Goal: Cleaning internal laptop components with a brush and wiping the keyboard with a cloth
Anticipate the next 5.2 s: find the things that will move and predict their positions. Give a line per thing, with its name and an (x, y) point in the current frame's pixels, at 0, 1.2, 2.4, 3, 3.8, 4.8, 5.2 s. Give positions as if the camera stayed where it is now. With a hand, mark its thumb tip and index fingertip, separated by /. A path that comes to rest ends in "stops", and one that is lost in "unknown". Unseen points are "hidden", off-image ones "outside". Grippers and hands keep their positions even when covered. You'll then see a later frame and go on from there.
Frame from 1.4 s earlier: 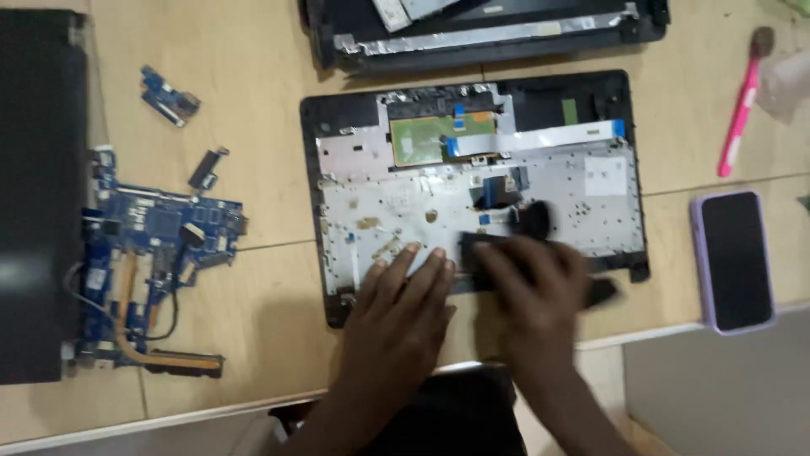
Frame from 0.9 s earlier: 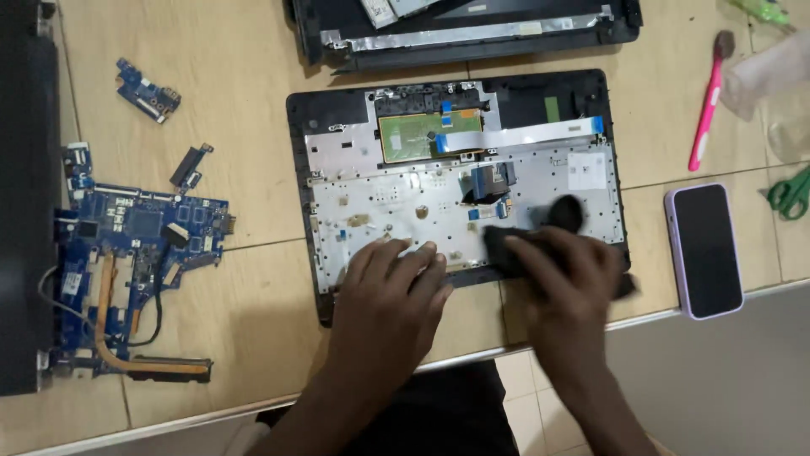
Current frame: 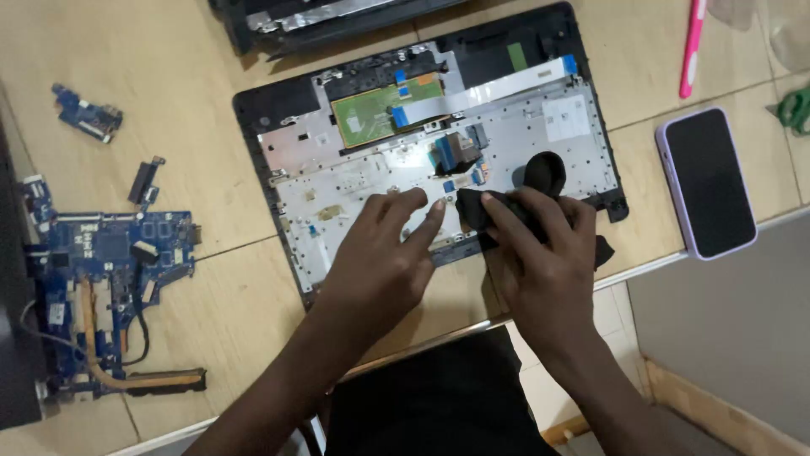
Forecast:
black cloth: (521, 206) (465, 205) (542, 201) (548, 202) (523, 212) (478, 220) (474, 216)
left hand: (421, 244)/(442, 204) (454, 292)/(428, 230) (453, 304)/(440, 201) (450, 306)/(444, 201) (480, 300)/(431, 240) (472, 308)/(449, 263) (464, 318)/(436, 264)
right hand: (504, 226)/(489, 193) (461, 226)/(440, 199) (527, 239)/(498, 198) (523, 241)/(497, 202) (513, 228)/(498, 204) (480, 252)/(442, 227) (492, 242)/(444, 223)

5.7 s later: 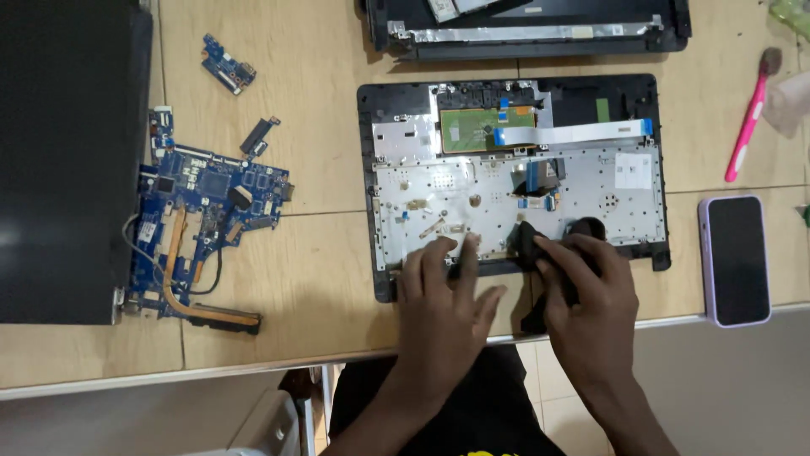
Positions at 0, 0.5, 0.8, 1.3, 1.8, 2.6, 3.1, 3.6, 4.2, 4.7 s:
black cloth: (554, 251) (502, 226) (496, 219) (536, 236) (570, 224) (478, 211) (470, 208) (443, 214) (448, 242) (422, 237)
left hand: (503, 284)/(468, 234) (501, 294)/(482, 256) (484, 324)/(473, 260) (489, 306)/(468, 246) (492, 280)/(465, 223) (469, 288)/(450, 260) (482, 285)/(440, 262) (478, 301)/(456, 258) (411, 307)/(401, 277) (384, 321)/(396, 291)
right hand: (548, 263)/(540, 234) (498, 244)/(485, 220) (494, 232)/(476, 217) (530, 255)/(511, 235) (554, 240)/(550, 205) (482, 235)/(447, 229) (473, 243)/(443, 225) (455, 245)/(426, 233) (444, 260)/(435, 232) (424, 276)/(392, 249)

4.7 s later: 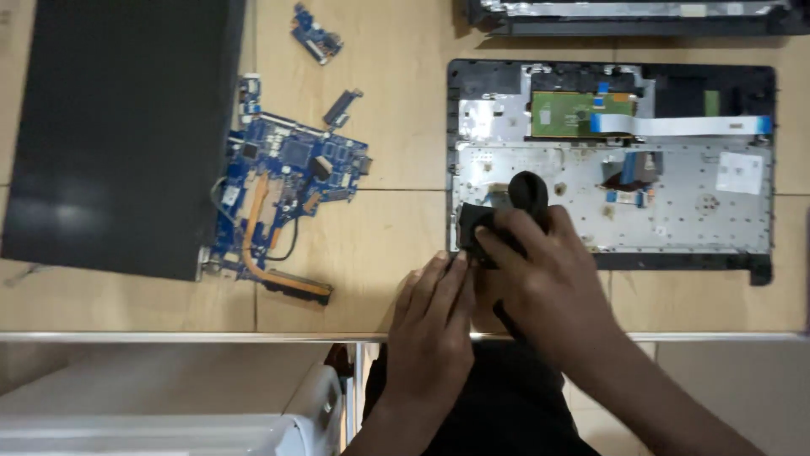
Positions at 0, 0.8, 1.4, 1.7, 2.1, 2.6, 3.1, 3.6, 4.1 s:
black cloth: (506, 222) (506, 230) (541, 183) (528, 193) (497, 194) (492, 189) (478, 183) (547, 215) (509, 204)
left hand: (456, 304)/(470, 275) (473, 295)/(476, 273) (492, 239)/(492, 200) (508, 289)/(488, 218) (504, 285)/(480, 232) (503, 282)/(478, 225) (505, 282)/(478, 221) (492, 256)/(475, 196) (487, 262)/(475, 203)
right hand: (503, 262)/(473, 232) (529, 281)/(485, 246) (527, 207)/(534, 157) (564, 222)/(519, 166) (529, 207)/(482, 165) (513, 184)/(477, 152) (482, 173)/(461, 158) (575, 211)/(569, 156) (530, 185)/(521, 142)

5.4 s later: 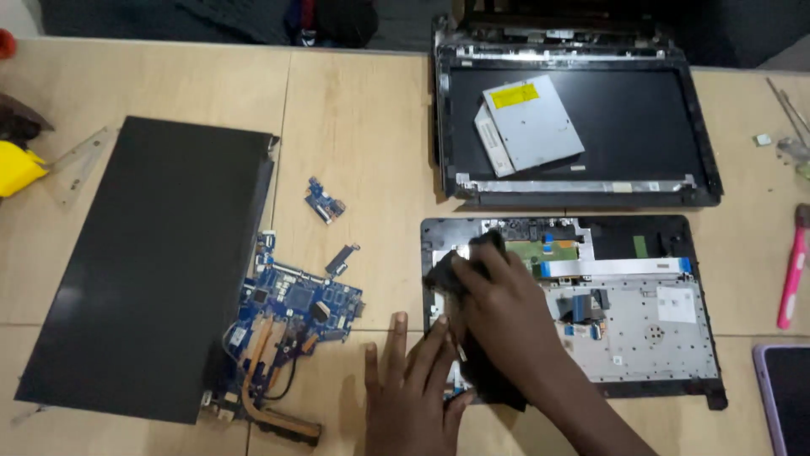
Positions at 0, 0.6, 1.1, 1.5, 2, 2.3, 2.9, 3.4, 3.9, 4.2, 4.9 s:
black cloth: (462, 285) (458, 235) (450, 232) (655, 300) (655, 253) (663, 235) (757, 288) (791, 237) (804, 247) stops
laptop keyboard top case: (570, 308) (570, 308) (570, 308) (570, 308) (570, 308) (570, 308) (570, 308) (570, 308) (570, 308) (575, 322) (595, 316)
left hand: (474, 398)/(454, 335) (469, 398)/(440, 304) (446, 375)/(442, 312) (469, 389)/(443, 293) (461, 392)/(441, 298) (455, 385)/(437, 291) (467, 393)/(447, 297) (447, 378)/(406, 322) (449, 341)/(413, 317) (453, 314)/(428, 322) (470, 319)/(437, 286)
right hand: (478, 298)/(458, 266) (469, 250)/(458, 233) (451, 258)/(453, 243) (675, 278)/(654, 222) (648, 260)/(627, 238) (681, 245)/(665, 215) (802, 264)/(794, 218) (773, 260)/(796, 218) (717, 331)/(724, 355) (741, 308)/(737, 379) (789, 289)/(787, 351)

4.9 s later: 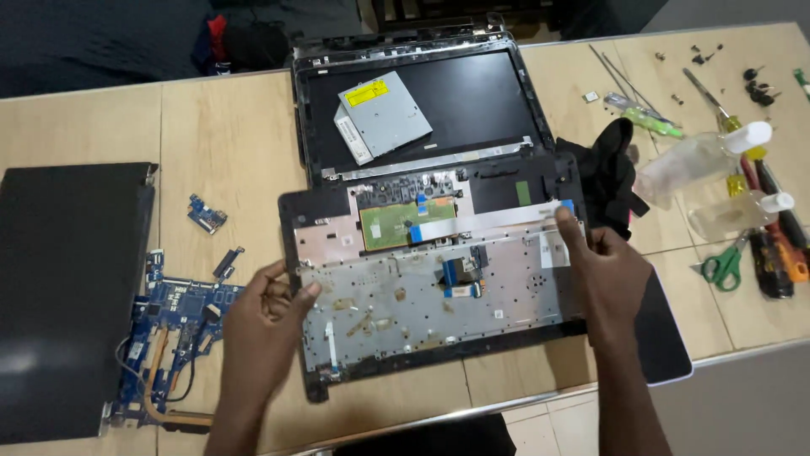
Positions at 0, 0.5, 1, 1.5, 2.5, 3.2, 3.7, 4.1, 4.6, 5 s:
black cloth: (604, 171) (604, 171) (604, 171) (604, 171) (606, 173) (599, 216) (640, 213) (602, 208) (619, 191) (618, 190)
laptop keyboard top case: (437, 269) (485, 242) (469, 288) (438, 305) (421, 284) stops
small clear bottle with white cap: (734, 217) (734, 217) (734, 217) (734, 217) (734, 217) (734, 222) (682, 235) (619, 210) (634, 207) (635, 205)
left hand: (315, 288)/(296, 268) (294, 290)/(274, 282) (279, 317)/(271, 312) (289, 331)/(289, 331) (306, 313)/(336, 291) (575, 184)/(576, 190) (605, 182)/(584, 151) (566, 169)/(589, 152) (571, 176)/(594, 133) (573, 176)/(597, 135)
right hand: (573, 214)/(588, 266) (629, 222)/(630, 225) (600, 261)/(592, 239) (589, 314)/(572, 274) (601, 204)/(628, 192) (720, 225)/(776, 217) (684, 236)/(689, 222) (621, 222)/(628, 198) (644, 220)/(644, 196) (646, 218)/(645, 194)

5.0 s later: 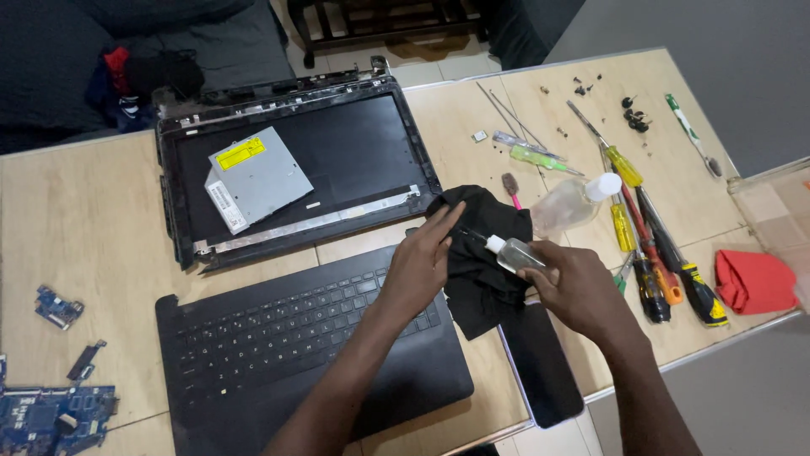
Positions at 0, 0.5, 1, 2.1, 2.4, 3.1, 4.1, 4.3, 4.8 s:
black cloth: (481, 260) (496, 261) (505, 271) (508, 283) (474, 301) (411, 408) (340, 405) (217, 427) (238, 361)
small clear bottle with white cap: (518, 256) (601, 256) (611, 255) stops
left hand: (447, 239)/(465, 197) (470, 237)/(476, 212) (479, 242)/(485, 223) (506, 225)/(497, 265) (485, 224)/(499, 267) (413, 360)/(422, 321) outside/(190, 416) outside/(182, 422) outside/(180, 421)
right hand: (523, 273)/(525, 246) (591, 273)/(603, 250) (594, 272)/(638, 265) (530, 258)/(526, 287) (519, 268)/(500, 311) (429, 374)/(444, 357) (374, 395)/(374, 369) (278, 415)/(265, 396) (273, 359)/(267, 346)

